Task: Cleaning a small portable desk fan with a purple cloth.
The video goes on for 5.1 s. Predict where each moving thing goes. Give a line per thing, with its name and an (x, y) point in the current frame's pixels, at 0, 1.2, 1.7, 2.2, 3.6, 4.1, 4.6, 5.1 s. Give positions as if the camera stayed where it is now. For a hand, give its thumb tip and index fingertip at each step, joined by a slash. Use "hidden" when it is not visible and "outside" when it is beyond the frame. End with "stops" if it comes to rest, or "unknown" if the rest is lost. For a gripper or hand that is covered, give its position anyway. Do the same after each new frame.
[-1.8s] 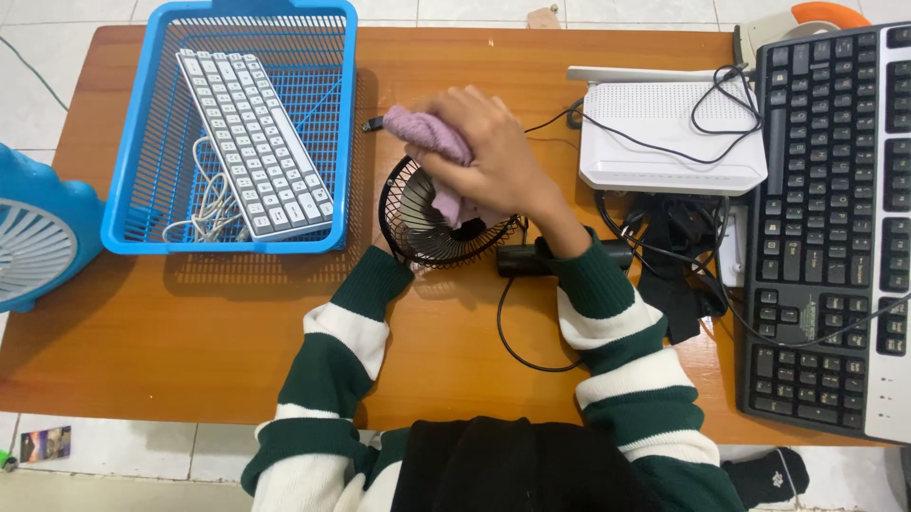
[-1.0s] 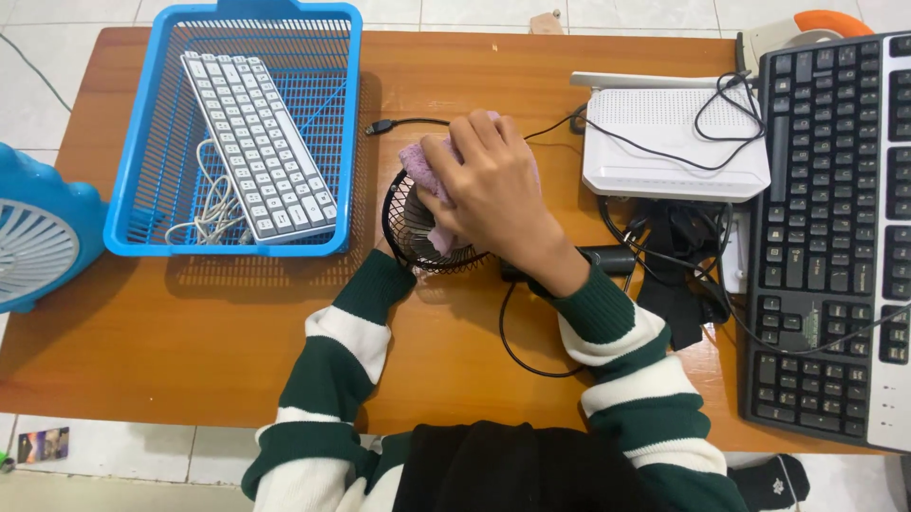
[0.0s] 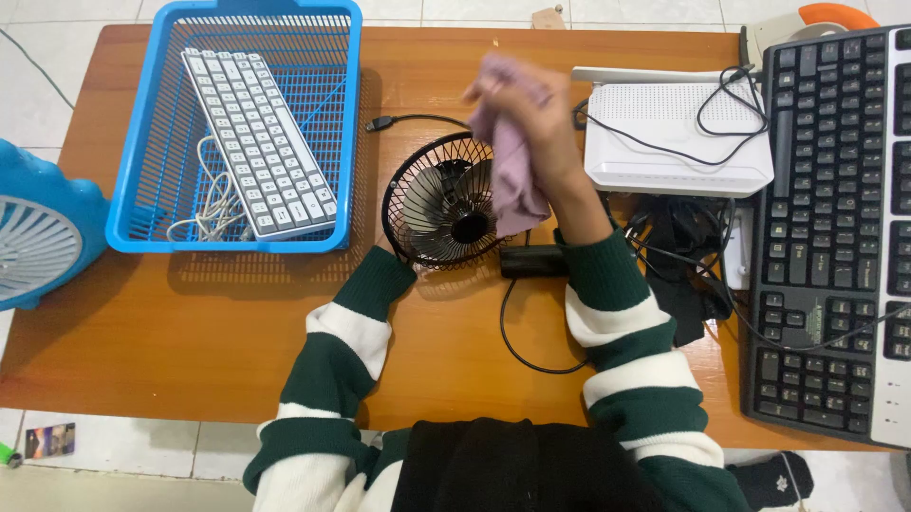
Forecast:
purple cloth: (510, 149) (442, 172) (469, 185) (519, 221) (532, 143) (552, 124) (548, 145) (542, 160)
right hand: (490, 95)/(472, 92) (449, 228)/(439, 144) (481, 222)/(452, 177) (573, 239)/(514, 184) (542, 146)/(514, 98) (563, 130)/(550, 75) (539, 134)/(509, 47) (523, 144)/(501, 98)

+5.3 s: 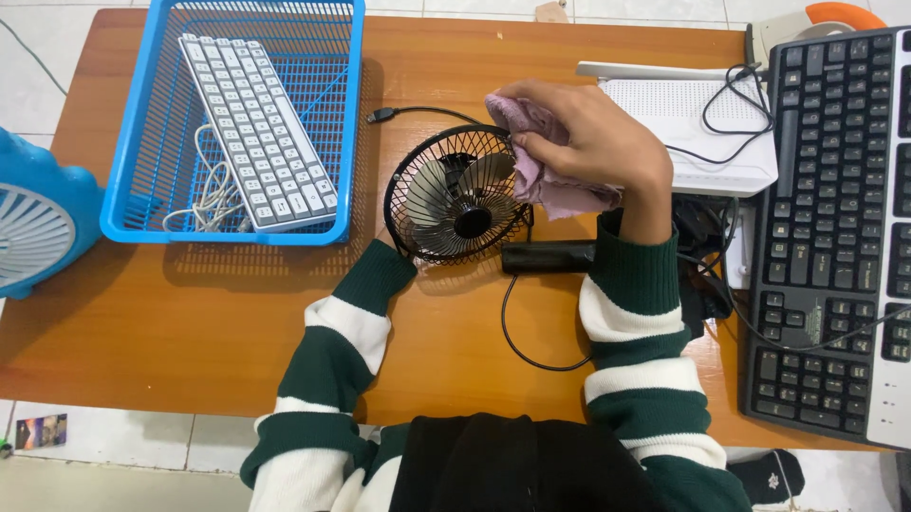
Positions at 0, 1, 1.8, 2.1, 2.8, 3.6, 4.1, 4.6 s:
purple cloth: (541, 159) (535, 169) (537, 166) (523, 149) (499, 190) (510, 161) (501, 192) (500, 230)
right hand: (522, 141)/(501, 94) (517, 140)/(505, 118) (514, 139)/(501, 101) (520, 133)/(516, 92) (474, 149)/(475, 140) (495, 143)/(484, 128) (487, 153)/(480, 146) (500, 211)/(472, 171)

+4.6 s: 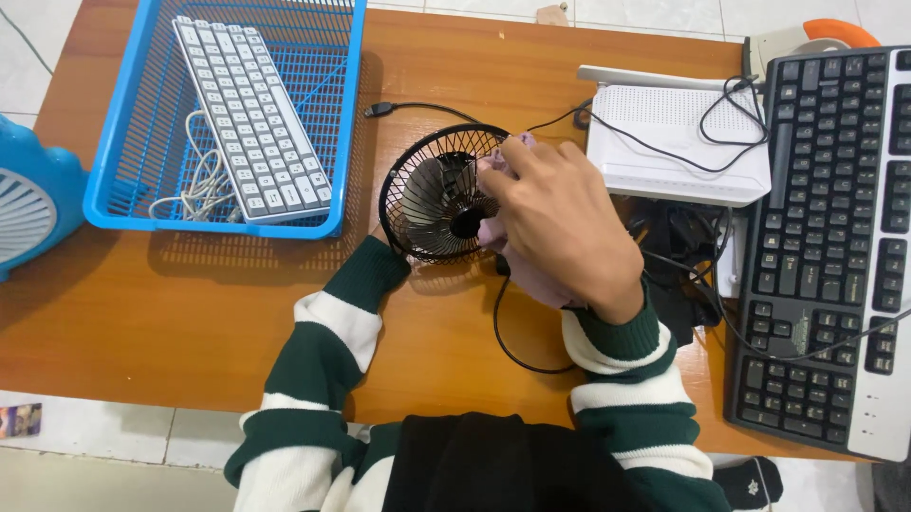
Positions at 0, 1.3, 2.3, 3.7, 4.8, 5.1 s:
purple cloth: (512, 235) (527, 151) (520, 170) (526, 194) (544, 250) (511, 123)
right hand: (513, 215)/(487, 174) (521, 142)/(507, 133) (516, 175)/(499, 151) (514, 141)/(509, 137) (529, 194)/(520, 184) (507, 156)/(493, 129)

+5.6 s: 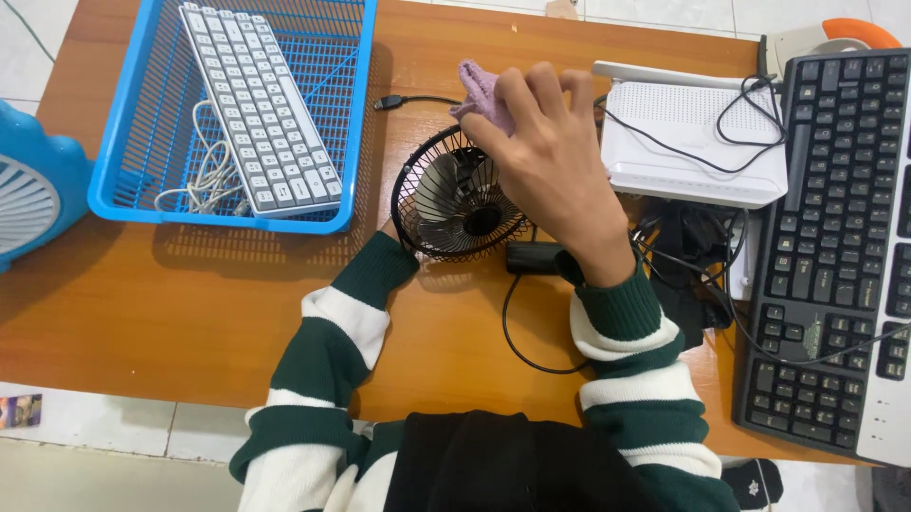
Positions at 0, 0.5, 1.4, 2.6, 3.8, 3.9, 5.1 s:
purple cloth: (487, 102) (492, 122) (483, 100) (508, 148) (454, 137) (451, 140) (458, 220)
small black wire desk fan: hidden hidden (460, 192) (461, 189) (454, 190) (452, 191) (486, 188)
right hand: (493, 126)/(477, 119) (507, 155)/(486, 141) (477, 135)/(467, 135) (496, 211)/(482, 195) (402, 168)/(399, 122) (403, 165)/(399, 123) (419, 249)/(403, 232)

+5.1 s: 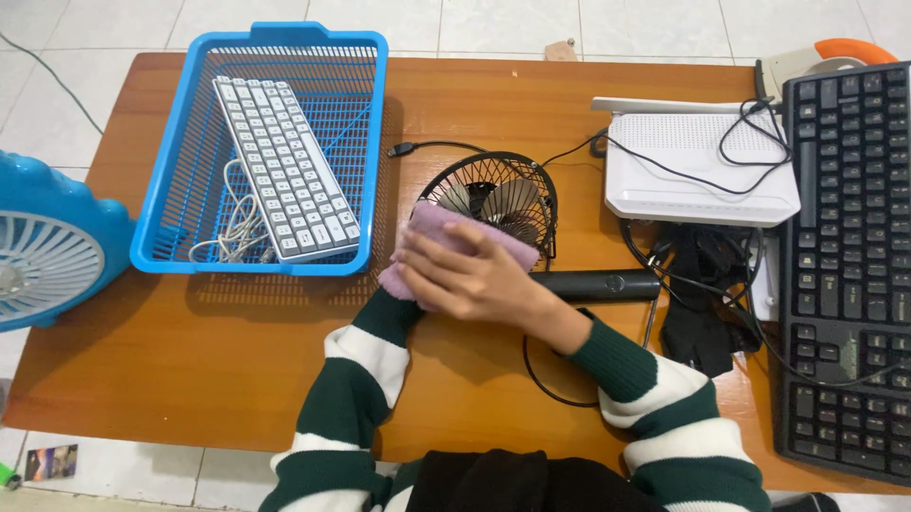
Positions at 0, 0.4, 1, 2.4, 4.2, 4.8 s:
purple cloth: (453, 249) (506, 170) (550, 155) (515, 185) (555, 178) (486, 216)
left hand: (453, 210)/(468, 203) (495, 205)/(497, 200) (496, 206)/(503, 199) (419, 233)/(434, 226) unknown
right hand: (417, 278)/(401, 263) (502, 201)/(502, 186) (553, 124)/(547, 130) (495, 207)/(499, 156) (531, 170)/(529, 147) (473, 201)/(487, 162)

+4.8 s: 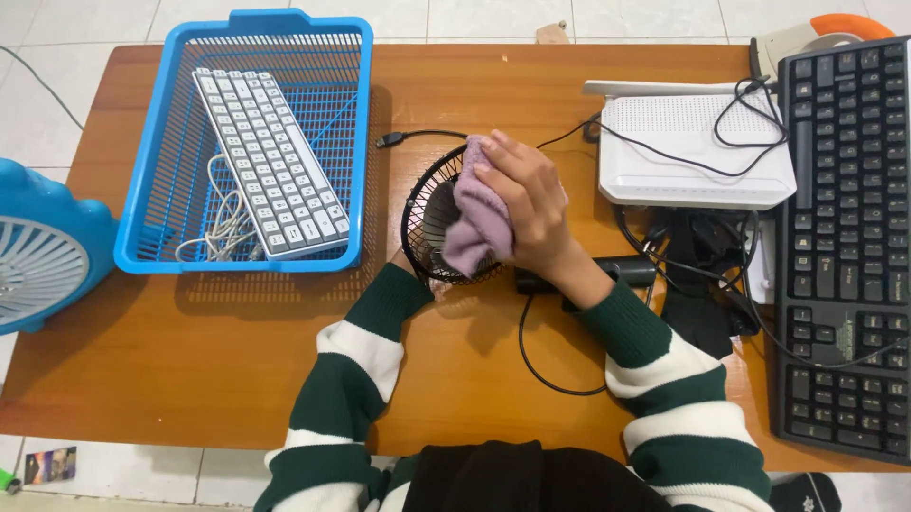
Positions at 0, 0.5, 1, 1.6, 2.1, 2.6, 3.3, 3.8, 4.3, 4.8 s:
purple cloth: (481, 210) (504, 265) (542, 199) (530, 233) (576, 228) (494, 286) (484, 287) (671, 353) (563, 262) (482, 194)
small black wire desk fan: hidden hidden hidden hidden (479, 214) (471, 214) (474, 216) (475, 212) (466, 216) (461, 223)
right hand: (468, 195)/(482, 155) (479, 290)/(484, 255) (531, 210)/(542, 168) (504, 262)/(510, 240) (558, 226)/(571, 206) (472, 310)/(462, 297) (458, 315)/(457, 297) (535, 366)/(559, 353) (546, 268)/(567, 247) (485, 193)/(483, 151)

